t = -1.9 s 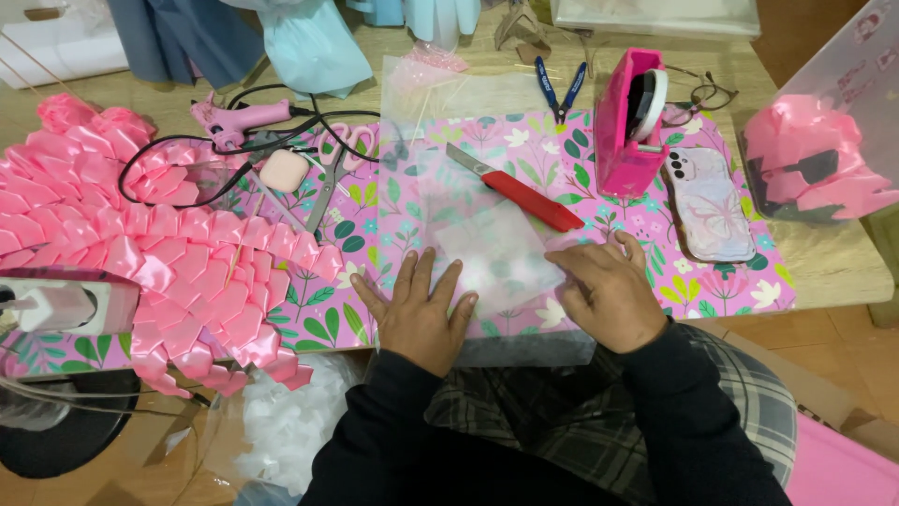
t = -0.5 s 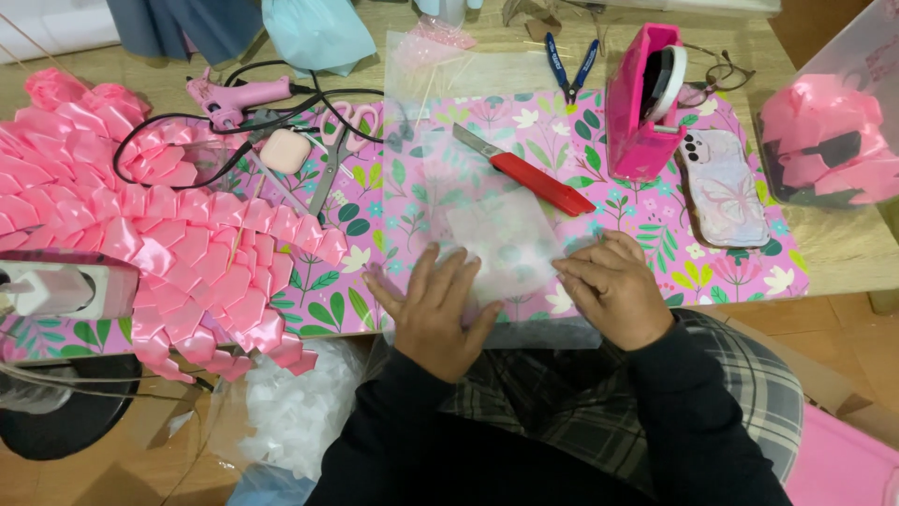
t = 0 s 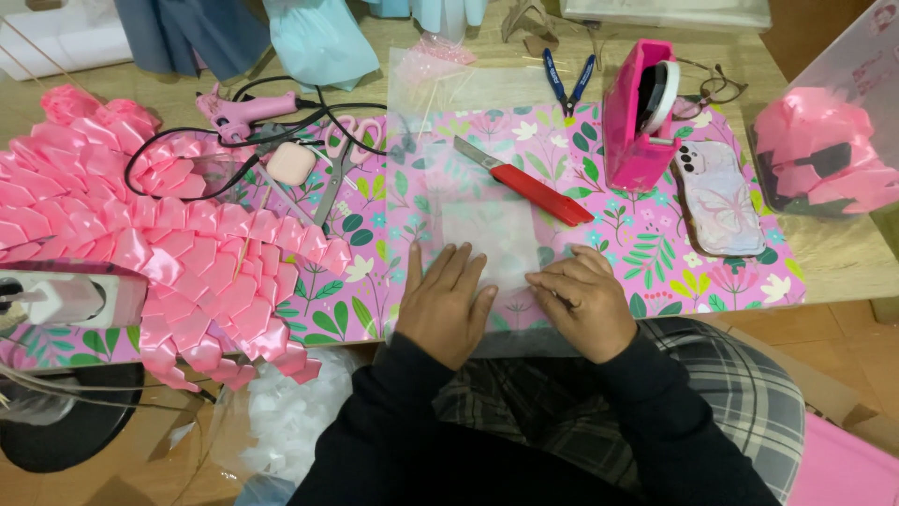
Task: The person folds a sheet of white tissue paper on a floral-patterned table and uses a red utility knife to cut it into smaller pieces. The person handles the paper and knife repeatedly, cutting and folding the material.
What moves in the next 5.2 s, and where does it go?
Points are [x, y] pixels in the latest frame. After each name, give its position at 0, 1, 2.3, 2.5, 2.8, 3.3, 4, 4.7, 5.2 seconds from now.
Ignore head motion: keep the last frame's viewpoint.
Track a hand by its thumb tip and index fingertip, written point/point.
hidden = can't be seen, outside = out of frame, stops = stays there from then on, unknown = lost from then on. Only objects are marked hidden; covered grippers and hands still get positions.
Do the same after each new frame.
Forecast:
folded white tissue paper: [489, 246] [481, 252] [468, 244] [468, 242] [466, 242] [467, 239] [467, 234] [465, 241] [473, 240]
left hand: [498, 287]/[484, 254] [489, 299]/[506, 257] [499, 308]/[485, 247] [503, 312]/[486, 248] [469, 280]/[477, 235] [477, 248]/[470, 208] [485, 258]/[475, 212] stops
right hand: [535, 286]/[529, 276] [520, 296]/[516, 289] [484, 299]/[486, 246] [483, 300]/[488, 243] [482, 298]/[489, 239] [484, 308]/[487, 239] [472, 272]/[485, 200] [495, 341]/[495, 232] [534, 274]/[533, 210]

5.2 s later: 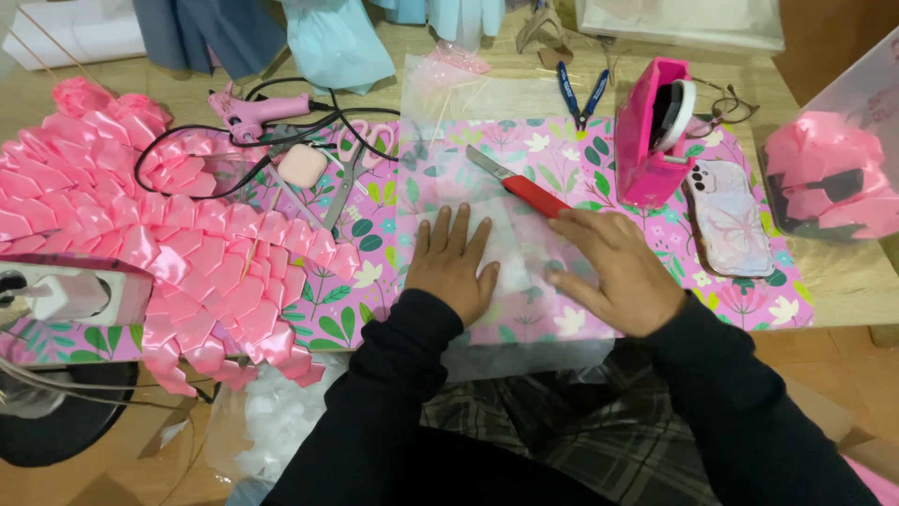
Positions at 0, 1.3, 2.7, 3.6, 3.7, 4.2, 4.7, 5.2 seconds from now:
red utility knife: [532, 193] [592, 350] [561, 326] [558, 311] [552, 304] [555, 298] [540, 280] [546, 274]
left hand: [496, 264]/[485, 220] [488, 256]/[480, 219] [511, 272]/[493, 220] stops
right hand: [547, 285]/[549, 220] [612, 392]/[605, 341] [572, 365]/[570, 324] [569, 347]/[570, 309] [562, 340]/[564, 302] [566, 332]/[563, 297] [546, 313]/[543, 280] [555, 308]/[554, 275]

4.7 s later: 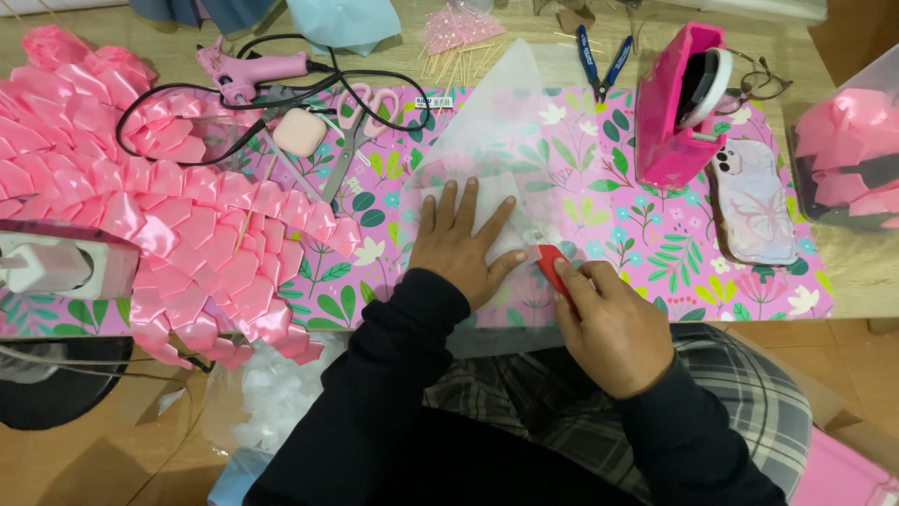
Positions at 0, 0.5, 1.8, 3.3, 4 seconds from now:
red utility knife: [552, 263] [557, 257] [555, 221] [512, 213] [512, 213]
folded white tissue paper: [482, 228] [480, 226] [478, 225] [568, 280] [602, 304]
left hand: [526, 254]/[510, 197] [527, 256]/[510, 199] [516, 249]/[511, 202] [506, 279]/[556, 252] [567, 308]/[572, 278]
right hand: [558, 298]/[557, 263] [568, 293]/[568, 259] [576, 250]/[570, 220] [620, 349]/[624, 245] [637, 310]/[731, 245]

